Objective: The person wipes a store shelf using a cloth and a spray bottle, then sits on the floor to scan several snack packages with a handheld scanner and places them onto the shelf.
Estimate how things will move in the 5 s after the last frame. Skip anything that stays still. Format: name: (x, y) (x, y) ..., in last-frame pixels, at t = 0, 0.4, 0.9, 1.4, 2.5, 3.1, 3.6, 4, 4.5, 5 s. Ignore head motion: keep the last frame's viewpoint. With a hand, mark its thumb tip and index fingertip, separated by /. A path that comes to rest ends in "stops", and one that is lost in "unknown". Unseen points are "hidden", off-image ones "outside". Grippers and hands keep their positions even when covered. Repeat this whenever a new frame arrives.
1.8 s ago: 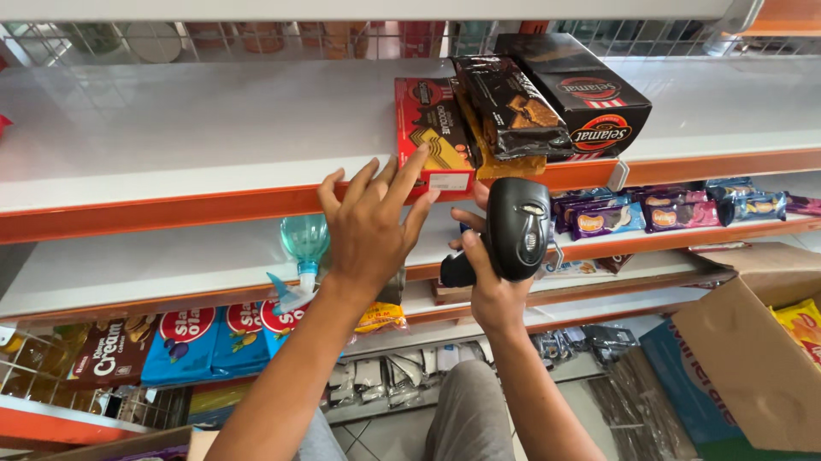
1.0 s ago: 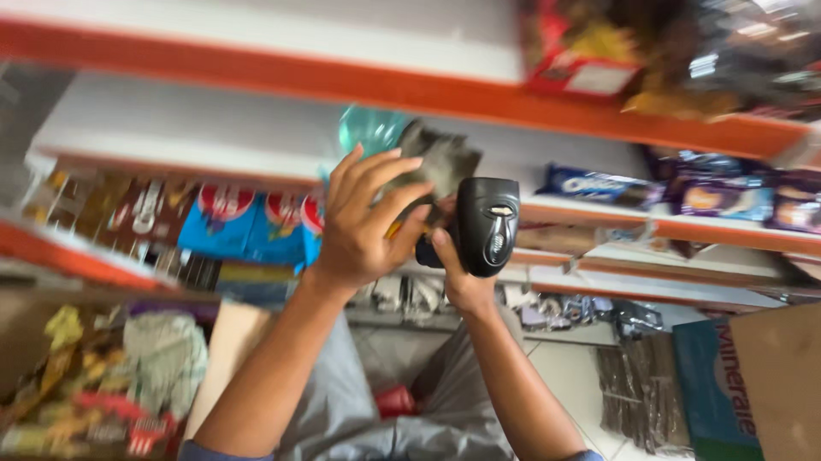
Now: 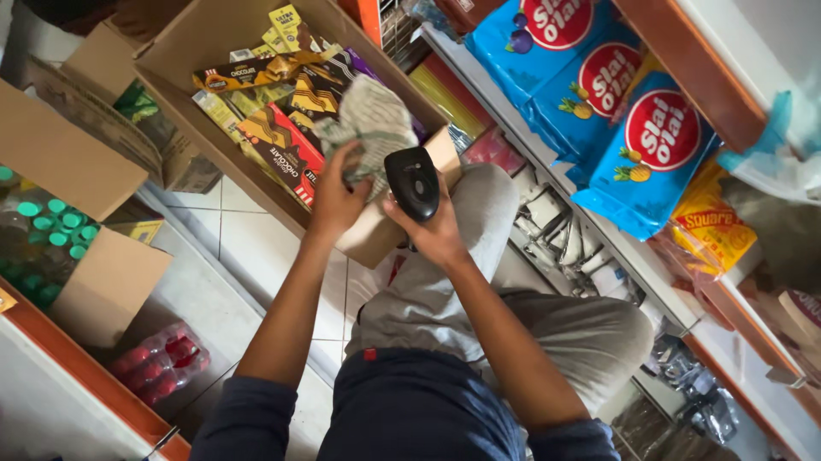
black handheld barcode scanner: (413, 183) (435, 164) (451, 170) (450, 163) (435, 179) (432, 197) (434, 191) (435, 127) (520, 186) (466, 243)
green and white checked cloth: (369, 125) (394, 126) (403, 127) (384, 140) (387, 229) (389, 253) (391, 253) (395, 194) (401, 108) (401, 108)
black Selamat chocolate wafer box: (321, 90) (318, 96) (315, 88) (239, 108) (379, 141) (350, 149) (348, 167) (371, 185) (380, 166) (410, 150)
left hand: (372, 181)/(355, 143) (348, 136)/(324, 117) (362, 96)/(334, 78) (295, 128)/(239, 108) (384, 195)/(367, 139) (323, 160)/(366, 148) (353, 178)/(361, 160) (365, 199)/(382, 181) (403, 185)/(387, 159) (412, 171)/(408, 153)
right hand: (387, 206)/(407, 178) (401, 180)/(409, 184) (415, 177)/(426, 171) (414, 174)/(425, 171) (404, 203)/(415, 187) (409, 221)/(412, 212) (415, 217)/(422, 194) (415, 163)/(412, 145) (488, 188)/(494, 177) (434, 257)/(439, 254)

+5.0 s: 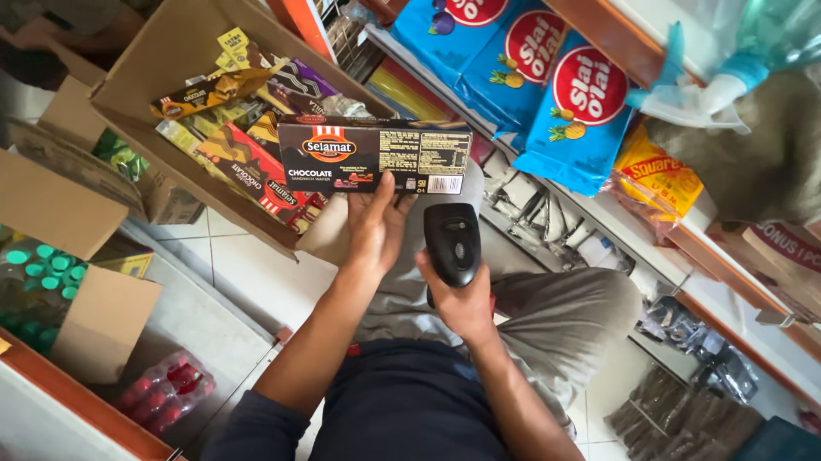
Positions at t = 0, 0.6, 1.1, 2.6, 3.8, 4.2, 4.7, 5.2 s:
black handheld barcode scanner: (452, 243) (499, 241) (667, 241) outside (544, 237) (413, 199) (353, 210) (365, 202)
green and white checked cloth: (344, 108) (344, 108) (344, 108) (344, 108) (344, 108) (334, 163) (363, 162) (363, 162)
black Selamat chocolate wafer box: (373, 158) (408, 171) (572, 241) hidden hidden hidden hidden hidden
red Selamat double chocolate wafer box: (254, 173) (254, 173) (254, 173) (254, 173) (254, 173) (254, 173) (260, 184) (276, 174)
left hand: (387, 178)/(383, 160) (422, 198)/(413, 175) (555, 274)/(578, 247) unknown
right hand: (420, 261)/(426, 257) (462, 248)/(469, 238) (612, 245)/(644, 212) outside (507, 239)/(512, 223) (382, 216)/(389, 207) (335, 234)/(350, 213) (344, 226)/(361, 215)

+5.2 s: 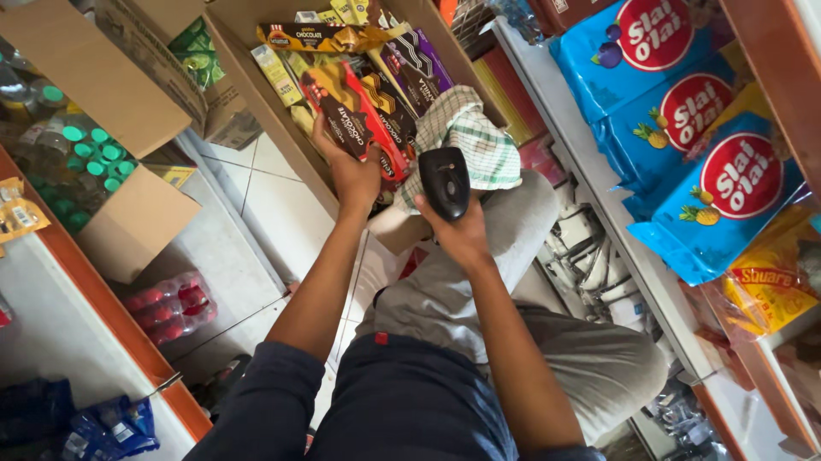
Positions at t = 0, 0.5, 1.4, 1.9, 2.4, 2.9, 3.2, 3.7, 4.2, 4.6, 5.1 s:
black handheld barcode scanner: (444, 183) (503, 167) (486, 180) (527, 121) (517, 158) (573, 223) (608, 260) (602, 298) (600, 305) (564, 307) (666, 334)
green and white checked cloth: (464, 138) (448, 135) (520, 146) (462, 132) (393, 106) stops
red Selamat double chocolate wafer box: (353, 122) (382, 95) (484, 123) (424, 178) (436, 157) (550, 215) (563, 251) (559, 213) (576, 206) (584, 207) (668, 345)
left hand: (378, 141)/(315, 110) (376, 126)/(359, 100) (439, 156)/(435, 134) (401, 188)/(411, 157) (396, 144)/(434, 154) (523, 253)/(534, 202) (513, 242)/(531, 234) (475, 197)/(506, 177) (533, 234)/(543, 213) (540, 230)/(548, 211) (583, 314)/(629, 299)
right hand: (417, 202)/(433, 195) (470, 178)/(489, 167) (455, 215)/(470, 187) (493, 152)/(499, 130) (487, 168)/(487, 151) (533, 224)/(547, 209) (564, 258)/(579, 245) (560, 293)/(577, 283) (562, 297)/(569, 291) (530, 305)/(536, 308) (622, 326)/(644, 306)

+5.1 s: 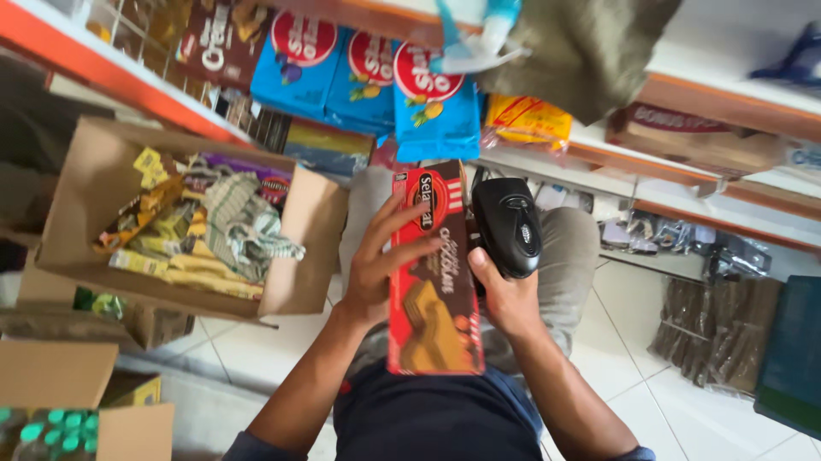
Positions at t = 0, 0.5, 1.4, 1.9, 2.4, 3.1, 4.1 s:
black handheld barcode scanner: (507, 227) (781, 192) outside outside outside (538, 179) (344, 222)
green and white checked cloth: (246, 227) (246, 227) (246, 227) (246, 227) (246, 227) (246, 227) (310, 236)
red Selamat double chocolate wafer box: (434, 269) (607, 224) hidden hidden hidden hidden hidden
left hand: (418, 276)/(431, 240) (555, 342)/(594, 333) unknown
right hand: (472, 250)/(478, 220) (679, 223)/(712, 136) outside outside unknown

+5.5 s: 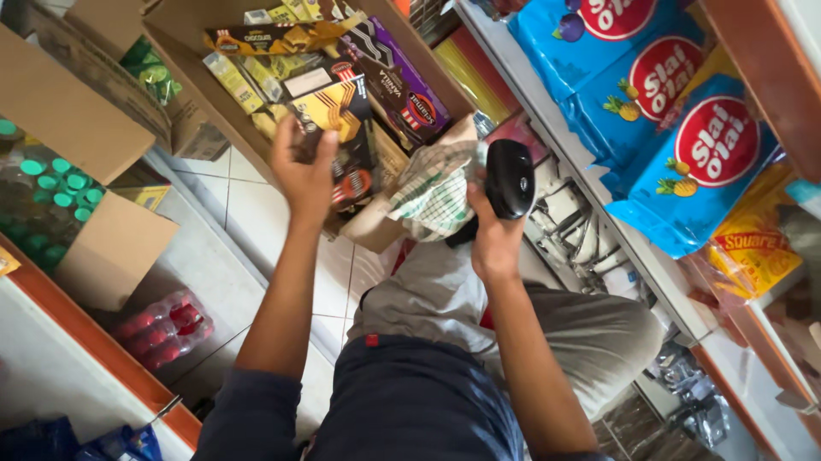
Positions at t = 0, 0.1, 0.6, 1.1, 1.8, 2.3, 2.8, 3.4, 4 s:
black handheld barcode scanner: (508, 179) (518, 176) (449, 259) (547, 241) (568, 243) (484, 242) (454, 153) (554, 250) (633, 293)
green and white checked cloth: (434, 188) (438, 184) (474, 208) (480, 262) (493, 256) (437, 249) (403, 157) (362, 144) (362, 144)
black Selamat chocolate wafer box: (336, 141) (332, 134) (459, 169) (464, 224) (470, 230) (426, 199) (346, 221) (443, 201) (514, 205)
left hand: (336, 127)/(309, 103) (326, 121)/(303, 98) (465, 146)/(443, 117) (479, 189)/(487, 168) (472, 236)/(478, 179) (446, 222)/(443, 198) (312, 162)/(349, 157) (388, 166)/(413, 153) (517, 239)/(520, 212)
right hand: (471, 189)/(490, 166) (474, 188)/(494, 165) (441, 277)/(476, 229) (501, 249)/(507, 243) (523, 236)/(533, 238) (458, 247)/(483, 224) (417, 171)/(425, 164) (516, 259)/(533, 233) (589, 284)/(603, 276)

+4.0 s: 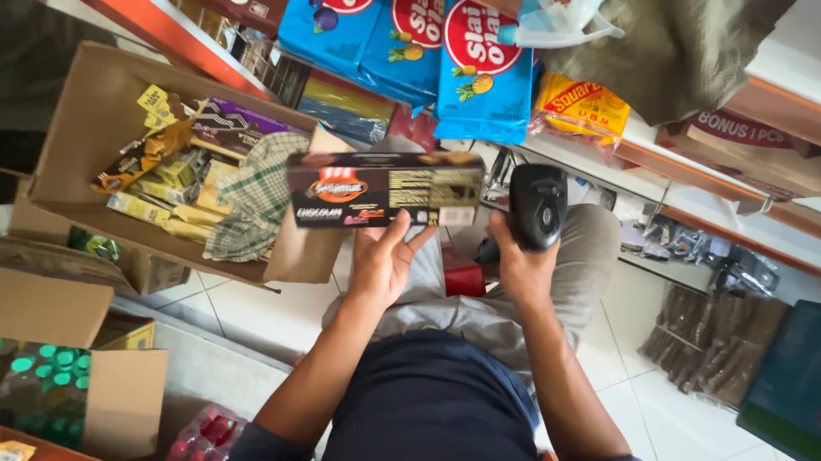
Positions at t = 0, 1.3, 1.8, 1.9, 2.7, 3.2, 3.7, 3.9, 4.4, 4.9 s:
black handheld barcode scanner: (536, 206) (583, 214) outside outside outside outside (623, 140) (470, 153) (354, 194) (328, 191)
green and white checked cloth: (254, 199) (254, 199) (254, 199) (254, 199) (254, 199) (254, 199) (254, 199) (254, 199) (275, 200) (270, 219)
black Selamat chocolate wafer box: (385, 191) (489, 256) (737, 131) (818, 80) outside outside hidden hidden hidden hidden
left hand: (402, 219)/(399, 193) (495, 278)/(484, 240) (620, 275)/(685, 278) (647, 221)/(739, 250) outside outside (540, 109)/(543, 101) (386, 169)/(387, 166) (294, 178)/(257, 161) (294, 151)/(276, 165)
right hand: (494, 220)/(506, 205) (543, 243)/(561, 187) outside outside outside outside (544, 143)/(559, 108) (422, 172)/(426, 148) (334, 223)/(335, 211) (311, 216)/(311, 209)

